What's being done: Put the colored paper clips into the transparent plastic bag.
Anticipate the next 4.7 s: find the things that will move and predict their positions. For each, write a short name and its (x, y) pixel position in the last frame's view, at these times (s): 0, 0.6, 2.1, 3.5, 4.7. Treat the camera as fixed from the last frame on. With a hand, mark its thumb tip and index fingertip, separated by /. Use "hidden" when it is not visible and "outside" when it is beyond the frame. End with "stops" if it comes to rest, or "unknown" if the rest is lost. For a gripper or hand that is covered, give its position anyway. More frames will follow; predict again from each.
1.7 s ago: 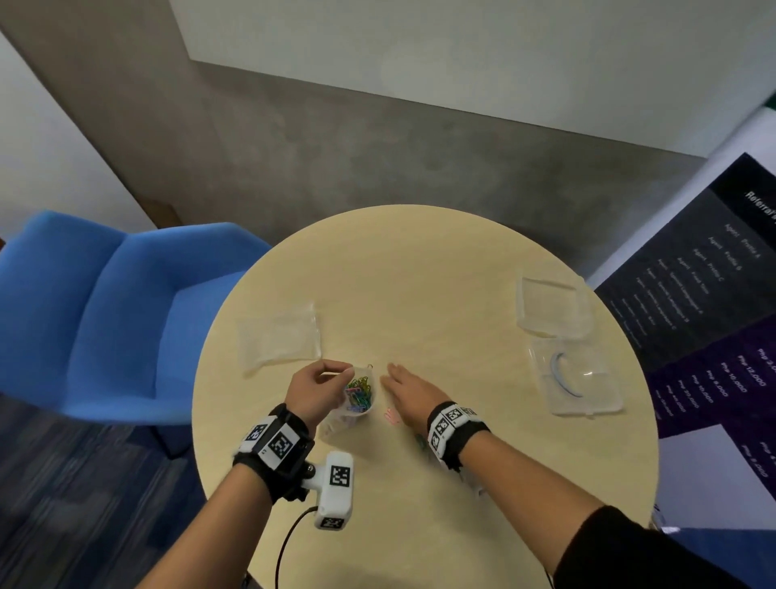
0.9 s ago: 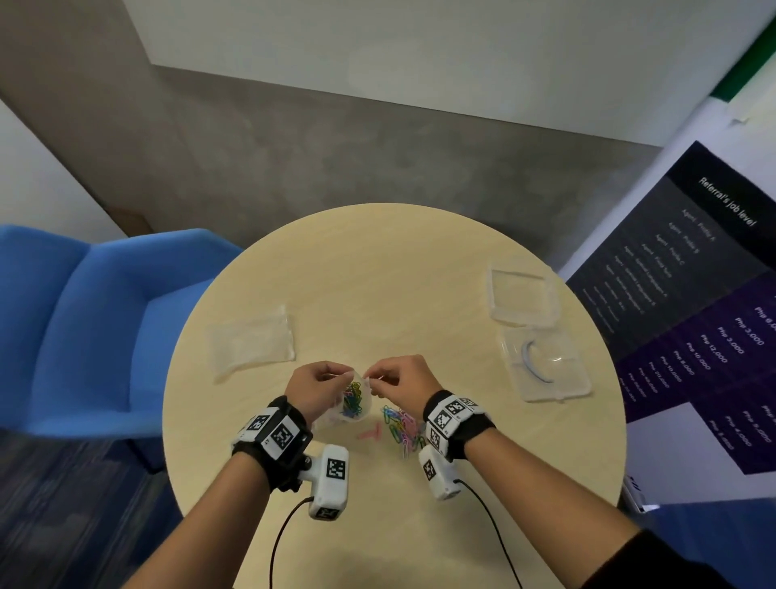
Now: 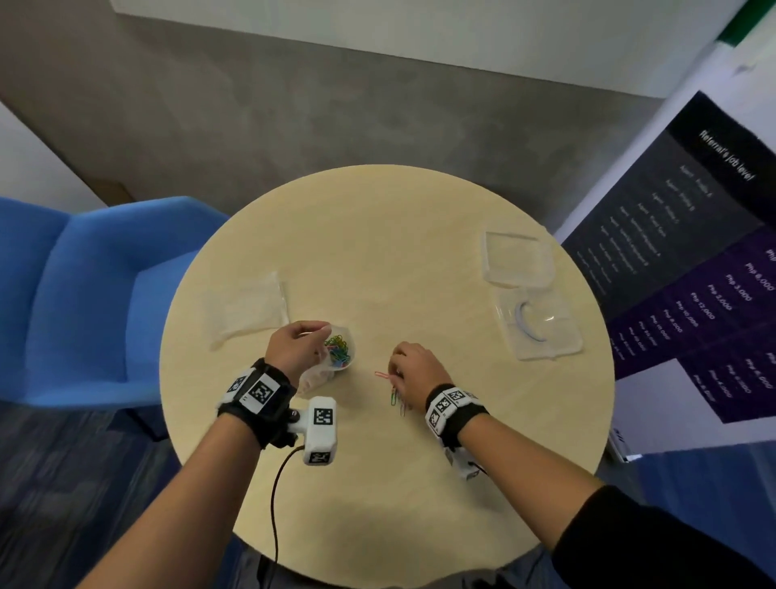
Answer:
clear zip bag of paper clips: (333, 356) (340, 355) (357, 365) (329, 354) (364, 368)
pile of colored paper clips: (395, 389) (398, 386) (398, 386) (404, 380) (373, 348)
left hand: (329, 328)/(330, 329) (334, 330)/(335, 331) (358, 330)/(355, 329) (319, 329)/(320, 332) (367, 335)/(363, 335)
right hand: (391, 373)/(394, 372) (416, 423)/(436, 355) (362, 329)/(359, 337) (393, 405)/(386, 375) (376, 349)/(371, 353)

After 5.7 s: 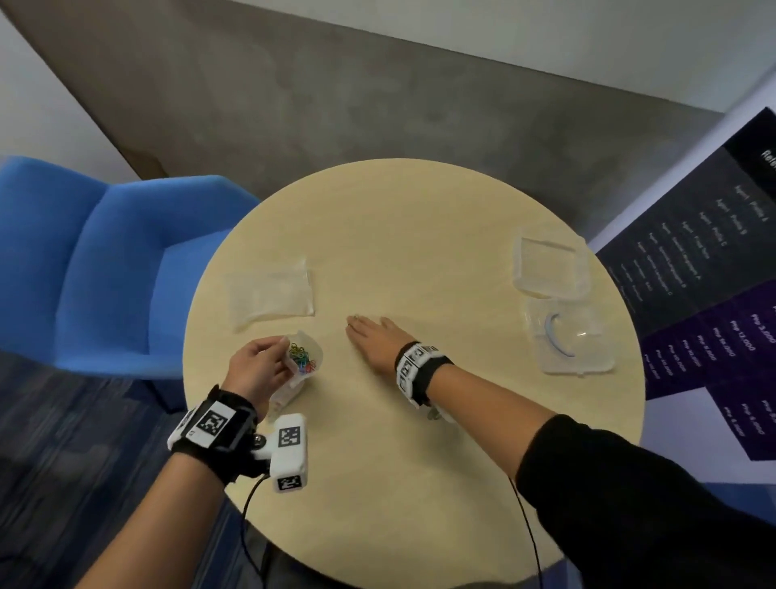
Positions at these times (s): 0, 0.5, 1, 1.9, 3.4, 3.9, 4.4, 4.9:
clear zip bag of paper clips: (298, 366) (360, 353) (374, 358) (403, 373) (400, 360) (400, 358) (391, 357) (383, 362)
pile of colored paper clips: (431, 387) (442, 404) (435, 410) (420, 360) hidden hidden hidden hidden
green paper clip: hidden hidden hidden hidden (457, 404) (457, 404) (435, 409) hidden
left hand: (286, 339)/(289, 342) (352, 326)/(352, 328) (368, 332)/(368, 334) (406, 338)/(406, 339) (397, 333)/(395, 335) (396, 329)/(395, 332) (384, 330)/(383, 332) (377, 335)/(375, 336)
right hand: (372, 344)/(348, 323) (445, 400)/(436, 370) (451, 434)/(431, 413) (420, 357)/(410, 344) (458, 363)/(461, 358) (453, 368)/(449, 363) (434, 413)/(432, 410) (423, 416)/(423, 415)

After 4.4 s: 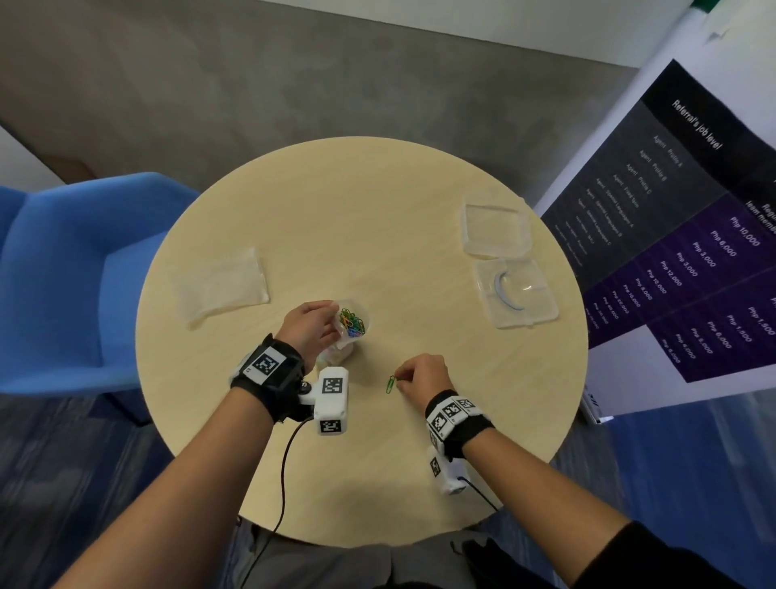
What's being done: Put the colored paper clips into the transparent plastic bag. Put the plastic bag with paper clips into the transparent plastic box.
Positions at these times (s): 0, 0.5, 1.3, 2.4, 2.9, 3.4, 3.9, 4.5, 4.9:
clear zip bag of paper clips: (347, 330) (337, 338) (348, 324) (341, 304) (350, 310) (344, 303) (332, 306) (334, 318) (345, 322)
empty clear plastic bag: (222, 285) (222, 285) (222, 285) (222, 285) (222, 285) (222, 285) (222, 285) (221, 286) (210, 263)
left hand: (336, 305)/(336, 307) (330, 311)/(328, 312) (347, 303)/(348, 305) (322, 311)/(321, 313) (340, 308)/(341, 306) (315, 300)/(315, 301) (313, 295)/(308, 309) (262, 313)/(239, 294) (211, 285)/(208, 281)
right hand: (397, 379)/(395, 376) (386, 383)/(386, 382) (369, 311)/(365, 302) (372, 284)/(373, 286) (339, 298)/(342, 293) (356, 294)/(357, 294) (362, 307)/(363, 310) (379, 300)/(372, 297) (462, 251)/(481, 233)

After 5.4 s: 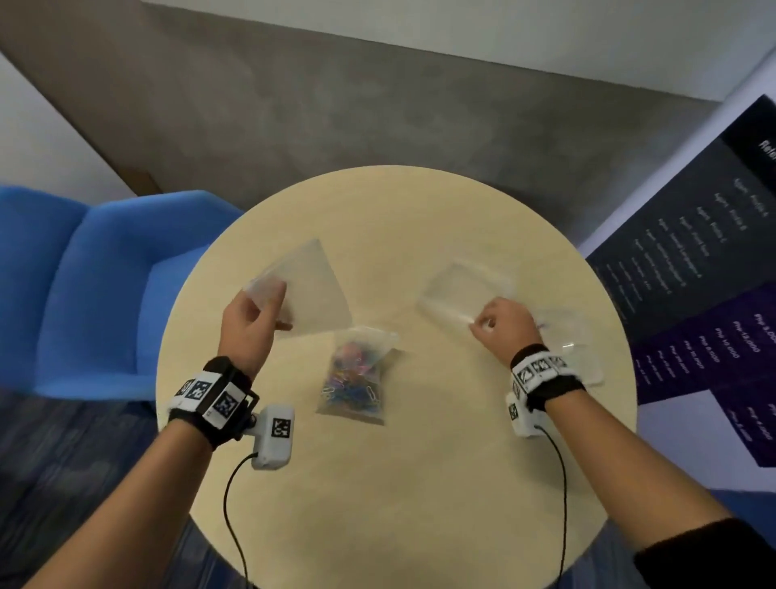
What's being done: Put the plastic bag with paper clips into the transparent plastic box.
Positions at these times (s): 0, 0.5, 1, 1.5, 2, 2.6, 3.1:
empty clear plastic bag: (301, 291) (410, 388) (436, 396) (434, 400) (441, 397) hidden hidden
clear plastic box: (466, 298) (440, 408) stops
clear box lid with curved handle: (567, 346) (567, 346) (567, 346) (553, 341) (555, 340) (443, 384) (443, 389)
left hand: (280, 284)/(286, 285) (393, 341)/(404, 339) (433, 380)/(430, 345) (417, 416)/(435, 384) (428, 418)/(444, 387) (375, 349)/(378, 350) (410, 382)/(386, 368)
right hand: (471, 323)/(478, 328) (464, 398)/(461, 406) (470, 403)/(460, 383) (510, 366)/(553, 338) (520, 368)/(562, 349) (459, 441)/(453, 372) (453, 398)/(483, 353)

